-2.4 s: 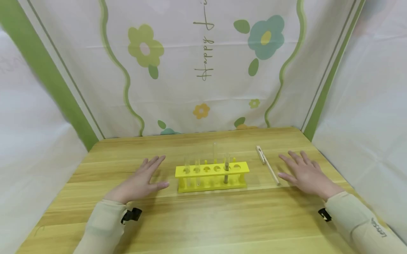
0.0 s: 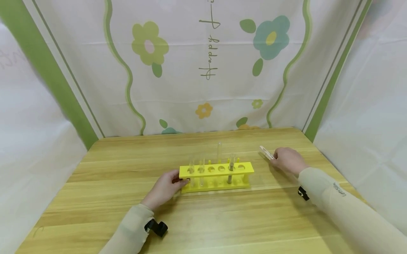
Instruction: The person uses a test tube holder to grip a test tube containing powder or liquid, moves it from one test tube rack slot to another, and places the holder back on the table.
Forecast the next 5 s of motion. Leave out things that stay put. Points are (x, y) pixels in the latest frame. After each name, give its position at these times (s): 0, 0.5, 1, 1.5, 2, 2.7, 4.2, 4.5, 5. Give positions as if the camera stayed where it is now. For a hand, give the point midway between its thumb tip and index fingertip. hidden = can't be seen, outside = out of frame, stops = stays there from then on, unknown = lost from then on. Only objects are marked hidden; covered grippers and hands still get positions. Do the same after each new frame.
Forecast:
wooden test tube holder: (272, 158) (281, 138) (274, 142) (263, 151) (254, 152) (250, 153) (247, 163) (247, 165) (246, 167)
right hand: (275, 163) (282, 141) (275, 149) (264, 154) (256, 154) (251, 155) (249, 167) (248, 170) (246, 170)

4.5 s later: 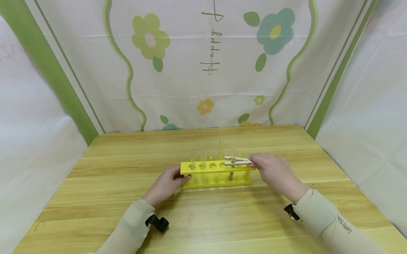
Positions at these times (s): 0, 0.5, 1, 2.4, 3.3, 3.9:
wooden test tube holder: (249, 162) (248, 164) (249, 164) (258, 143) (249, 144) (244, 146)
test tube with dark powder: (233, 165) (232, 165) (233, 165) (239, 142) (230, 144) (226, 147)
right hand: (250, 166) (248, 166) (250, 167) (259, 145) (250, 146) (244, 149)

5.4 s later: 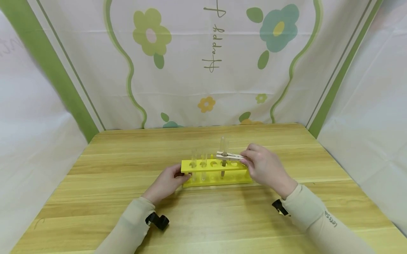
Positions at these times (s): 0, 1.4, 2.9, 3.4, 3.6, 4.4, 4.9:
wooden test tube holder: (240, 157) (240, 162) (247, 144) (254, 136) (258, 135) (266, 133) (270, 132)
right hand: (241, 160) (242, 162) (248, 145) (256, 137) (258, 136) (266, 135) (270, 134)

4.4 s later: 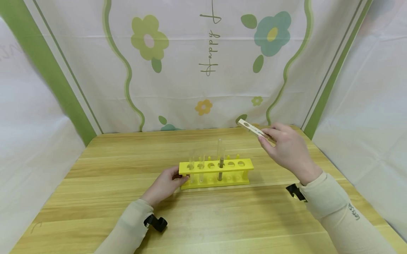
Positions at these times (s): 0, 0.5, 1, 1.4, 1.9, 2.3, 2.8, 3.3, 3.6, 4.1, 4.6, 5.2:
wooden test tube holder: (261, 134) (265, 133) (269, 134) (270, 137) (268, 149) (268, 155) (264, 158) (261, 159) stops
right hand: (262, 136) (266, 135) (269, 136) (270, 140) (268, 153) (269, 158) (264, 161) (260, 162) stops

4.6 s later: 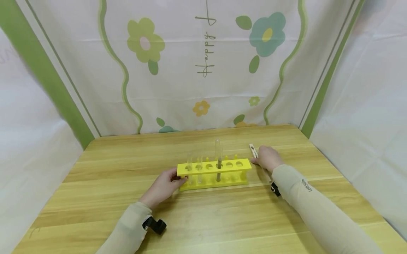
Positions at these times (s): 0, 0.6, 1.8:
right hand: (257, 162) (258, 162) (269, 146)

